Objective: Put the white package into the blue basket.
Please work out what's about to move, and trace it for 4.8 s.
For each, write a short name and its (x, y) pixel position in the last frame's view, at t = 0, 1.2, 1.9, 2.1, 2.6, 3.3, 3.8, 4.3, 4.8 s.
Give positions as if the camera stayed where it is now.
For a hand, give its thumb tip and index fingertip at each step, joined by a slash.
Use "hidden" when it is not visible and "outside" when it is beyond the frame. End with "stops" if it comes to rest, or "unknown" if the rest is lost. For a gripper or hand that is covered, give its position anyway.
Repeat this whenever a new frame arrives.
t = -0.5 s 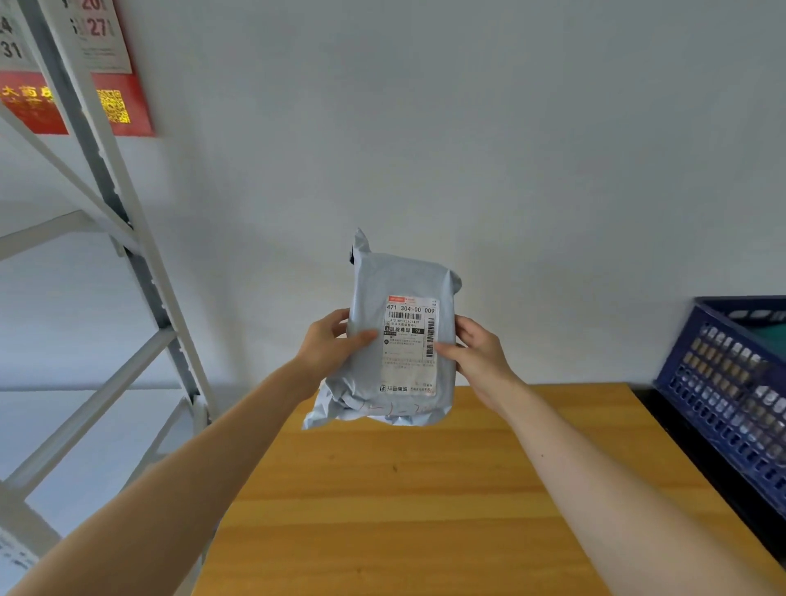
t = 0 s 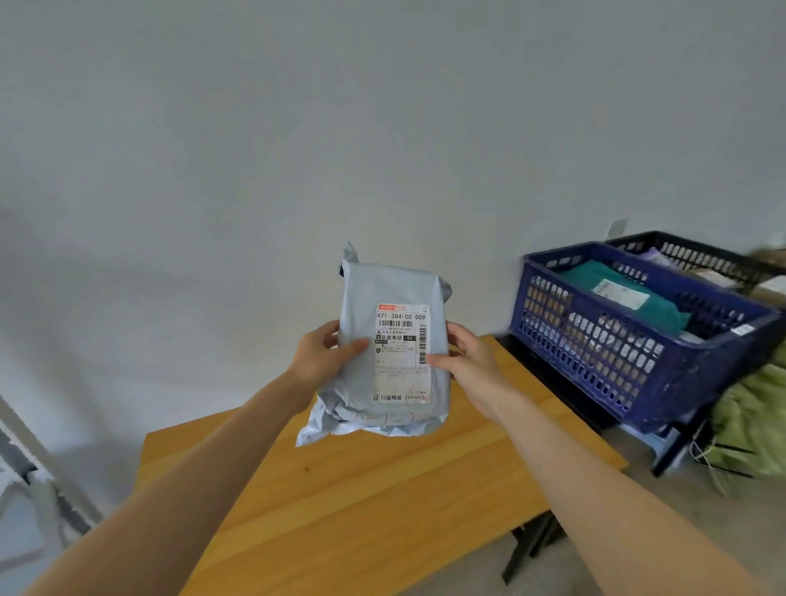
white plastic mailer package with shipping label: (388, 349) outside (767, 257) (730, 259) (697, 288) (684, 314) (676, 320) (673, 313) (688, 294)
left hand: (368, 339)/(359, 326) outside/(746, 335) (746, 248)/(720, 243) (714, 253)/(683, 245) (684, 284)/(650, 274) (669, 314)/(646, 312) (661, 289)/(634, 280) (650, 291)/(635, 290) (664, 279)/(656, 277)
right hand: (425, 358)/(426, 325) outside outside (769, 267)/(757, 248) (726, 282)/(709, 273) (720, 317)/(686, 304) (715, 319)/(704, 321) (706, 306)/(702, 309) (700, 273)/(699, 271)

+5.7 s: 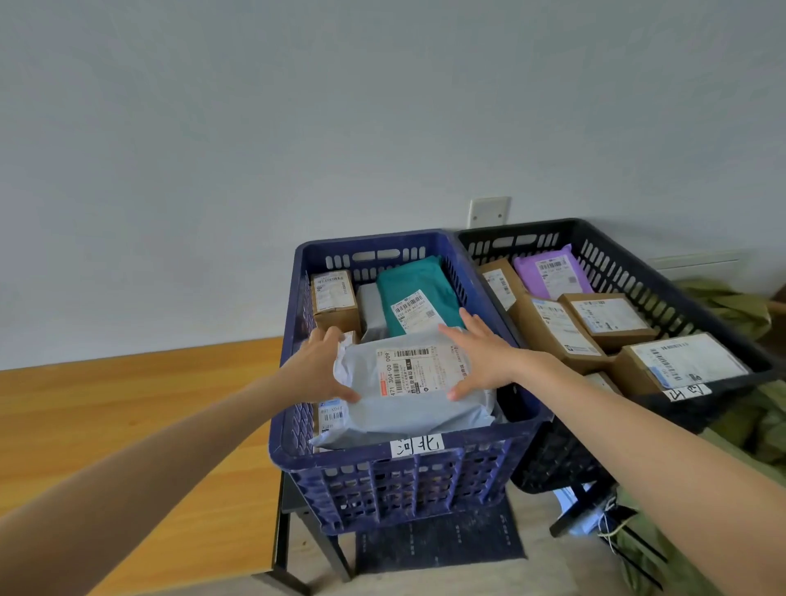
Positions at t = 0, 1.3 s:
left hand: (359, 400)/(347, 340) (368, 379)/(366, 351)
right hand: (447, 396)/(440, 321) (411, 365)/(408, 340)

